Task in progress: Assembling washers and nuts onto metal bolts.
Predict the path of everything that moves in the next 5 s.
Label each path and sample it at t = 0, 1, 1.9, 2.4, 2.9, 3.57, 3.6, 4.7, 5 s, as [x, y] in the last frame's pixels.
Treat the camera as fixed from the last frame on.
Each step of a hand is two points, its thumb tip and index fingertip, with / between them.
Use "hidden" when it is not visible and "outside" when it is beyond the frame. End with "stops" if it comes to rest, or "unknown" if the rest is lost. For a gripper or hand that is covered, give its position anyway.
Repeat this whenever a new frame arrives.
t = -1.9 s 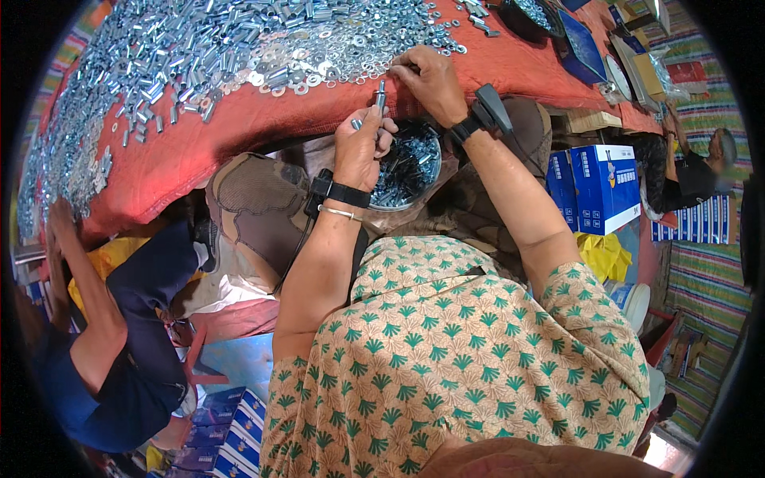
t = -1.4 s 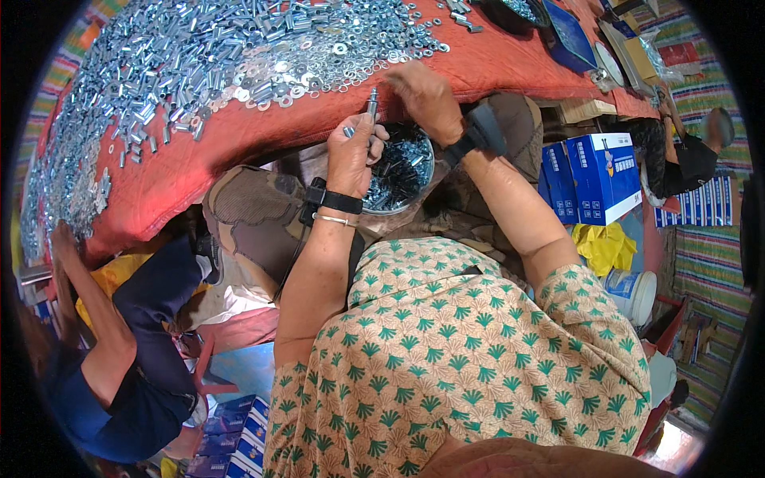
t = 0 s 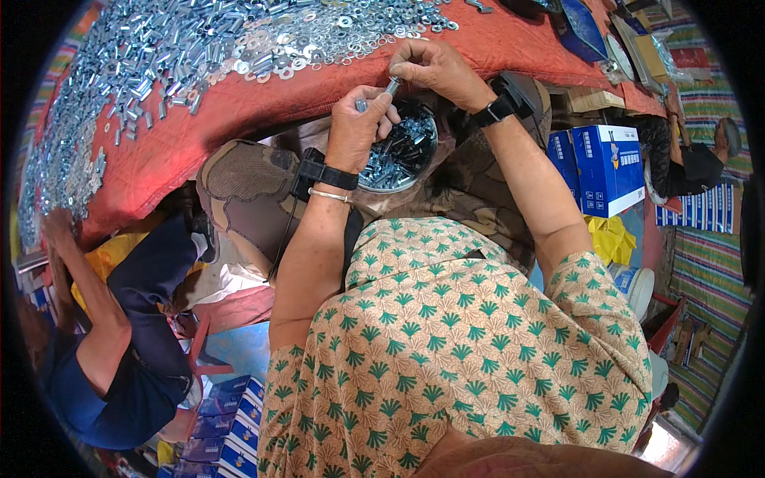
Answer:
silver metal bolt: hidden hidden [339, 117] [356, 120] [355, 95] [393, 117] [394, 118] [387, 85] [387, 81]
silver metal bolt: [361, 105] [355, 107] [331, 114] [335, 104] [346, 99] [368, 118] [369, 119] [358, 98] [358, 97]
silver metal sleeve: hidden hidden hidden hidden [374, 55] [399, 110] [400, 112] [387, 86] [388, 82]
small metal washer: hidden hidden hidden hidden hidden hidden hidden [421, 44] [391, 63]
left hand: [389, 93]/[387, 96] [385, 95]/[384, 98] [319, 85]/[339, 84] [354, 99]/[355, 88] [368, 95]/[370, 82] [390, 123]/[392, 118] [391, 125]/[393, 120] [383, 94]/[387, 94] [385, 93]/[388, 92]
right hand: [391, 66]/[400, 72] [383, 70]/[383, 60] [357, 5]/outside [326, 4]/outside [381, 61]/[370, 52] [412, 108]/[402, 97] [414, 112]/[404, 101] [421, 44]/[428, 35] [398, 63]/[396, 64]

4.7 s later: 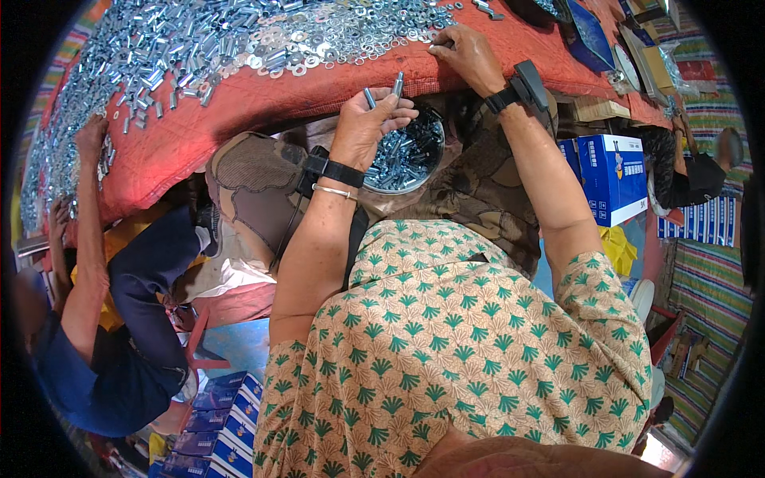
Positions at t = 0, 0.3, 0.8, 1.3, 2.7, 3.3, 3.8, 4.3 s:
silver metal bolt: [398, 86] [399, 83] [396, 85] [388, 77] [387, 73] [401, 84] [410, 85] [407, 89]
silver metal sleeve: [398, 87] [399, 84] [396, 86] [388, 80] [387, 76] [401, 87] [408, 88] [407, 90]
small metal washer: [433, 48] [404, 65] [399, 74] [389, 74] [387, 70] hidden hidden hidden
silver hex nut: hidden hidden hidden hidden [402, 33] [405, 70] [416, 74] [413, 76]
left hand: [395, 95]/[398, 95] [396, 95]/[399, 94] [394, 95]/[396, 93] [384, 89]/[386, 85] [385, 80]/[388, 82] [397, 91]/[399, 91] [403, 94]/[404, 94] [405, 98]/[406, 96]
right hand: [433, 48]/[440, 39] [410, 66]/[409, 67] [406, 76]/[412, 68] [401, 44]/[401, 39] [405, 34]/[408, 26] [410, 77]/[403, 71] [423, 82]/[410, 73] [416, 85]/[412, 81]

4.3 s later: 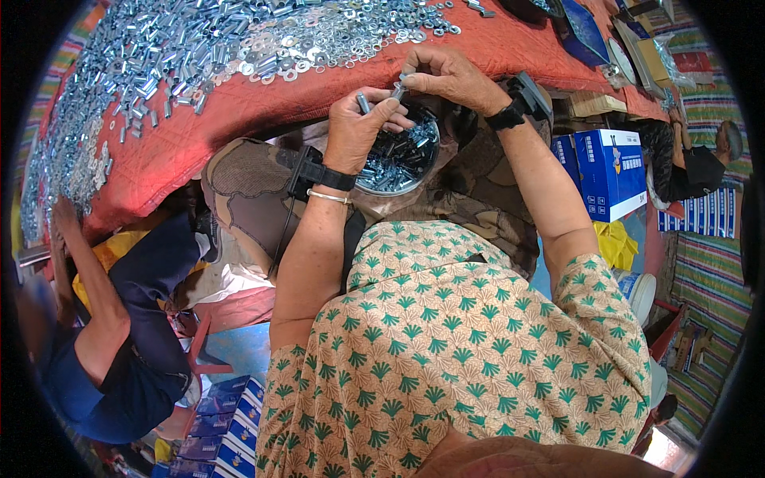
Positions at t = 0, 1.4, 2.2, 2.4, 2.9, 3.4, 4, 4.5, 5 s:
silver metal bolt: [398, 91] [398, 96] [397, 97] [393, 98] [366, 82] hidden hidden hidden hidden
silver metal bolt: [363, 104] [364, 107] [364, 108] [357, 107] [339, 105] [355, 103] [359, 90] [356, 74] [357, 72]
silver metal sleeve: [398, 92] [397, 97] [396, 99] [388, 95] [367, 85] hidden hidden hidden hidden
silver metal sleeve: hidden hidden hidden hidden hidden hidden hidden [344, 5] [368, 52]
silver hex nut: [404, 78] [403, 78] [400, 84] [396, 85] [367, 72] hidden hidden hidden hidden
right hand: [407, 86]/[403, 82] [401, 84]/[399, 77] [402, 87]/[401, 82] [399, 83]/[399, 85] [405, 84]/[411, 45] [405, 21]/[401, 7] outside [347, 10]/[344, 2] [377, 51]/[369, 41]

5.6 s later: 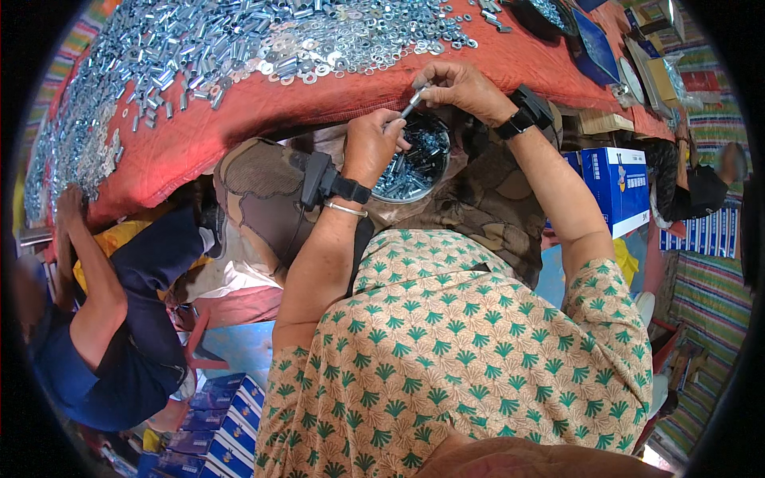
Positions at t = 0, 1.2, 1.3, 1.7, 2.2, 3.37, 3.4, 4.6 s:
silver metal bolt: [405, 112] [403, 98] [412, 85] [405, 83] [406, 84] [415, 94] stops
silver metal sleeve: [416, 98] [415, 89] [417, 80] [404, 86] [406, 86] [415, 97] stops
small metal washer: hidden hidden hidden hidden [441, 46] [427, 66] [425, 70] [419, 87]
left hand: [405, 123]/[404, 120] [405, 108]/[406, 96] [417, 97]/[420, 82] [410, 96]/[409, 94] [411, 97]/[411, 95] [419, 106]/[420, 105] stops
right hand: [425, 97]/[417, 89] [416, 101]/[406, 74] [419, 89]/[411, 62] [434, 46]/[430, 37] [442, 39]/[444, 39] [435, 67]/[434, 66] [431, 73]/[431, 72] [428, 86]/[424, 81]

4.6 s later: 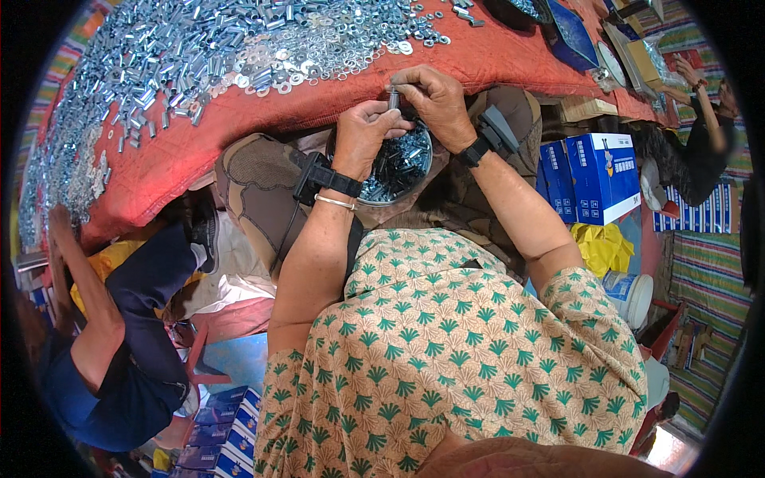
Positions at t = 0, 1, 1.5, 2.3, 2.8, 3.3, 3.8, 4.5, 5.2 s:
silver metal bolt: [393, 99] [382, 87] [389, 92] [395, 103] [388, 106] [345, 97] [356, 116] hidden hidden
silver metal sleeve: [393, 100] [382, 89] [388, 96] [394, 106] [370, 102] [346, 99] [356, 120] hidden hidden
silver hex nut: hidden [398, 47] [399, 78] [398, 96] [391, 96] [343, 88] [355, 107] hidden hidden
left hand: [398, 111]/[399, 108] [387, 100]/[384, 91] [392, 105]/[391, 100] [399, 116]/[399, 108] unknown
right hand: [402, 87]/[398, 82] [398, 46]/[397, 36] [405, 88]/[394, 77] [394, 96]/[403, 93] [388, 95]/[393, 93] [376, 126]/[375, 85] [390, 107]/[404, 61] [380, 59]/[373, 33] [382, 69]/[370, 50]

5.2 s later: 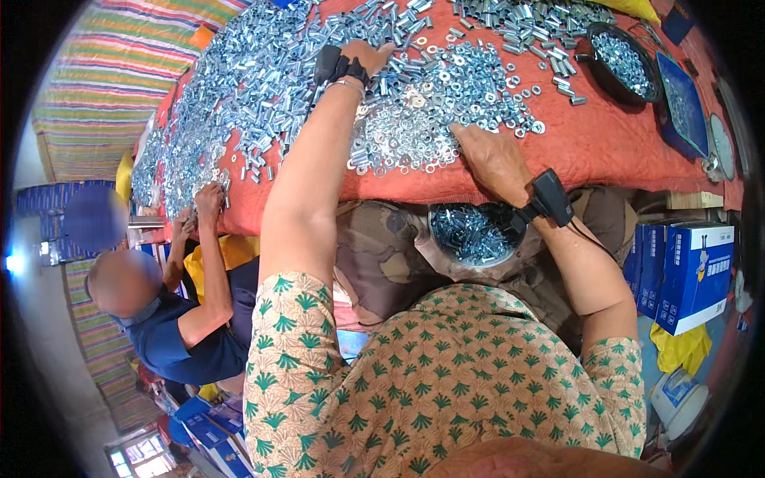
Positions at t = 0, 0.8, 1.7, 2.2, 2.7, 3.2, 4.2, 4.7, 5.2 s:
silver metal bolt: hidden [336, 36] [401, 83] [385, 82] [394, 86] [444, 133] [374, 108] [399, 121] [348, 104]
silver metal bolt: hidden hidden [407, 101] [445, 71] [441, 100] [457, 134] [387, 123] [404, 117] [353, 108]
left hand: [395, 49]/[364, 56] [345, 40]/[334, 39] [398, 77]/[405, 64] [370, 68]/[384, 55] [404, 93]/[410, 75] [449, 138]/[465, 118] [382, 106]/[392, 93] [386, 99]/[410, 102] [333, 94]/[338, 91]
right hand: [471, 149]/[459, 129] [454, 145]/[447, 132] [411, 108]/[411, 94] [450, 73]/[447, 65] [452, 81]/[443, 87] [456, 101]/[447, 104] [456, 101]/[439, 97] [418, 101]/[394, 90] [383, 47]/[376, 43]

